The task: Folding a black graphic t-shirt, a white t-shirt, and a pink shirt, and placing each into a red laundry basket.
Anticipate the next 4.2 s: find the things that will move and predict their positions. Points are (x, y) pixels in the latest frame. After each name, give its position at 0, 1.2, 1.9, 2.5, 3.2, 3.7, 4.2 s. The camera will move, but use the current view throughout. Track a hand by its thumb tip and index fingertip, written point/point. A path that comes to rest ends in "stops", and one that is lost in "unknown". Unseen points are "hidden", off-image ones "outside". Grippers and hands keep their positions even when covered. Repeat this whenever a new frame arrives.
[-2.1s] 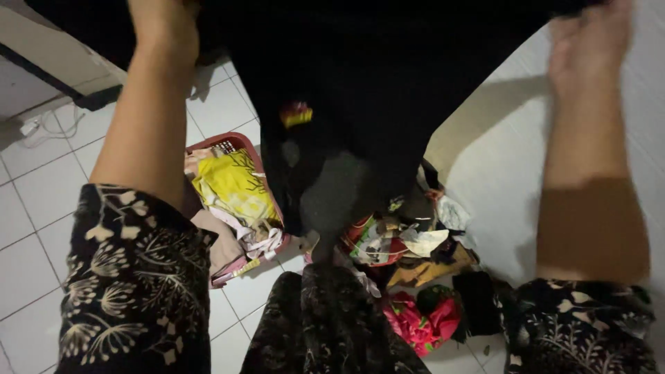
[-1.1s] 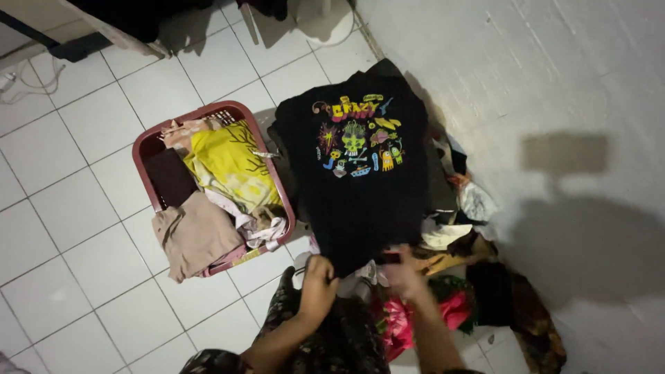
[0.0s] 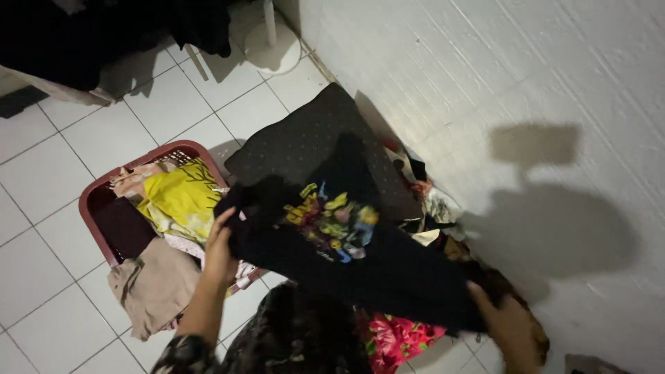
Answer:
black graphic t-shirt: (348, 249) (292, 94) (329, 179) (335, 160) (328, 164) (321, 177) (310, 170)
left hand: (235, 229)/(236, 207) (194, 220)/(183, 221) (248, 262)/(242, 261) (267, 227)/(266, 222) (254, 226)/(260, 227) (256, 247)/(260, 254) (258, 242)/(260, 248)
right hand: (473, 288)/(486, 277) (420, 65)/(443, 41) (454, 194)/(447, 185) (438, 182)/(434, 183) (446, 169)/(438, 171) (444, 182)/(448, 188) (332, 171)/(331, 168)

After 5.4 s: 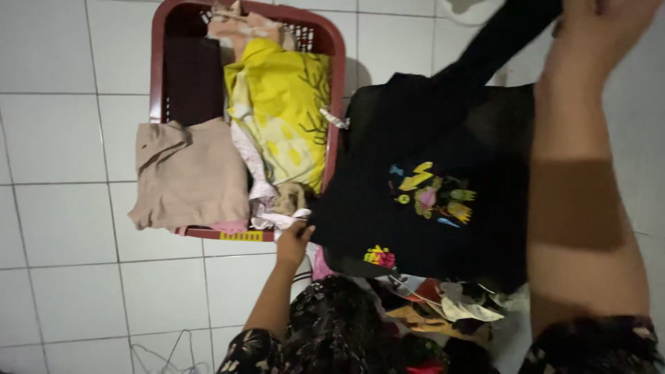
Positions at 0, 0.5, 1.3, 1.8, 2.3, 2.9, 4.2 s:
black graphic t-shirt: (421, 192) (439, 208) (458, 232) (450, 235) (441, 240) (442, 253) (437, 258)
left hand: (314, 228)/(306, 226) (306, 229)/(302, 223) (405, 220)/(406, 204) (449, 175)/(461, 164) (396, 265)/(412, 252) (382, 253)/(397, 237) (340, 223)/(338, 217)
right hand: outside outside (534, 277)/(556, 270) (539, 231)/(528, 213) (554, 286)/(555, 278) (419, 133)/(433, 133) (501, 316)/(487, 311)

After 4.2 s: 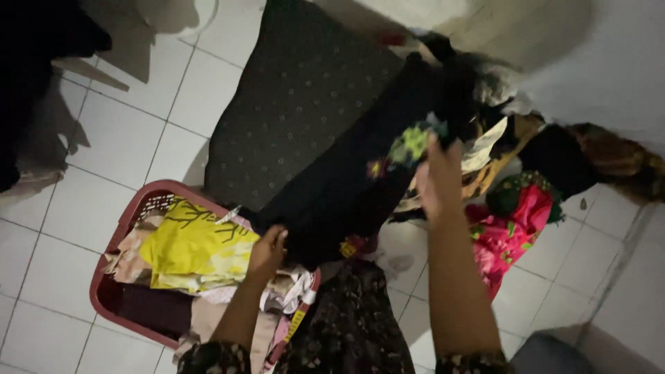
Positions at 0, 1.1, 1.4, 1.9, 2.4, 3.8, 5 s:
black graphic t-shirt: (353, 171) (375, 173) (357, 160) (356, 179) (375, 167) (571, 81) (365, 180)
left hand: (286, 233)/(287, 229) (390, 125)/(375, 101) (407, 156)/(404, 149) (318, 118)/(337, 136) (362, 101)/(356, 102) (454, 72)/(493, 7) (324, 195)/(314, 182)
right hand: (425, 147)/(428, 149) (429, 145)/(422, 143) (437, 138)/(435, 126) (407, 191)/(380, 176) (428, 174)/(427, 143) (643, 111)/(632, 107) (410, 178)/(424, 170)

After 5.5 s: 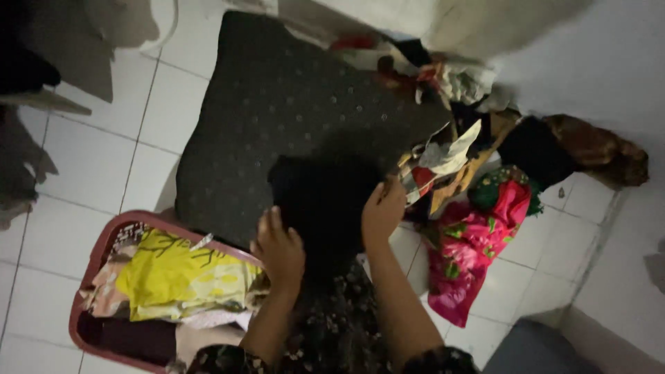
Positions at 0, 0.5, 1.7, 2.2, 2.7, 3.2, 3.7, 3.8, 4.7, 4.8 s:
black graphic t-shirt: (324, 206) (334, 209) (307, 197) stops
small white patterned cloth: (452, 153) (452, 153) (452, 153) (452, 153) (452, 153) (461, 122) (377, 144) (347, 178) (343, 245) (349, 218)
left hand: (297, 226)/(276, 206) (332, 198)/(332, 172) (337, 198)/(323, 170) (412, 200)/(421, 174) (410, 199)/(411, 178) (414, 215)/(426, 199) (324, 195)/(334, 178) (295, 208)/(308, 188) (300, 259)/(319, 249) (294, 259)/(313, 243)
right hand: (374, 184)/(380, 177) (351, 183)/(364, 159) (341, 193)/(350, 171) (414, 180)/(426, 163) (441, 152)/(437, 151) (450, 145)/(452, 139) (432, 194)/(409, 191) (403, 211)/(380, 213) (387, 253)/(364, 237) (408, 227)/(387, 221)

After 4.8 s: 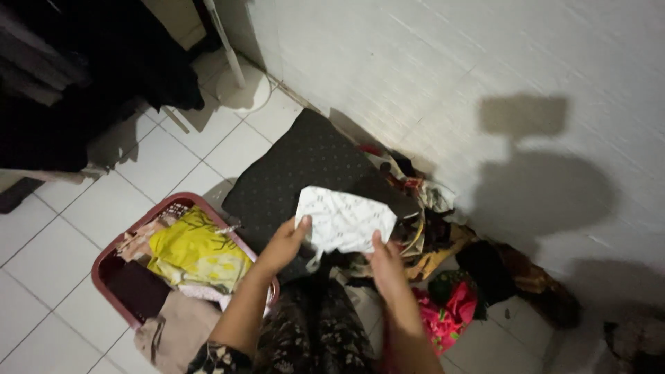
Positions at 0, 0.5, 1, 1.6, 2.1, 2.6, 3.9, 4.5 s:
black graphic t-shirt: (299, 265) (299, 265) (299, 265) (299, 265) (299, 265) (299, 265) (281, 201) (192, 251)
small white patterned cloth: (343, 220) (353, 198) (338, 242) (317, 281) (292, 292) (239, 279) (263, 263) (263, 263)
left hand: (309, 219)/(318, 224) (320, 204)/(321, 200) (306, 237)/(304, 244) (290, 275)/(293, 281) (269, 304)/(269, 306) (206, 298)/(196, 287) (259, 230)/(285, 238) (193, 270)/(196, 262)
right hand: (377, 232)/(364, 234) (385, 201)/(386, 200) (369, 240)/(365, 238) (332, 271)/(327, 271) (298, 287)/(304, 278) (252, 277)/(260, 264) (293, 247)/(295, 234) (229, 275)/(199, 278)

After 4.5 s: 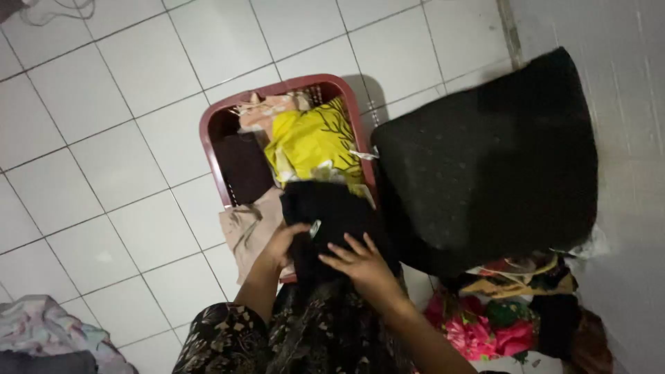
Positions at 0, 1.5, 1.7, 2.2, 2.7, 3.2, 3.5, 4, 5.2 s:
black graphic t-shirt: (330, 226) (327, 202) stops
plain white garment: (420, 299) (420, 299) (420, 299) (414, 263) (475, 340) outside outside outside outside
left hand: (308, 230)/(308, 214) (424, 354)/(422, 342) (416, 344)/(412, 336) (386, 290)/(386, 281) (427, 344)/(436, 335) outside outside outside outside
right hand: (353, 270)/(321, 257) (436, 367)/(435, 356) (424, 345)/(426, 338) (398, 263)/(407, 255) (431, 349)/(430, 342) outside outside unknown

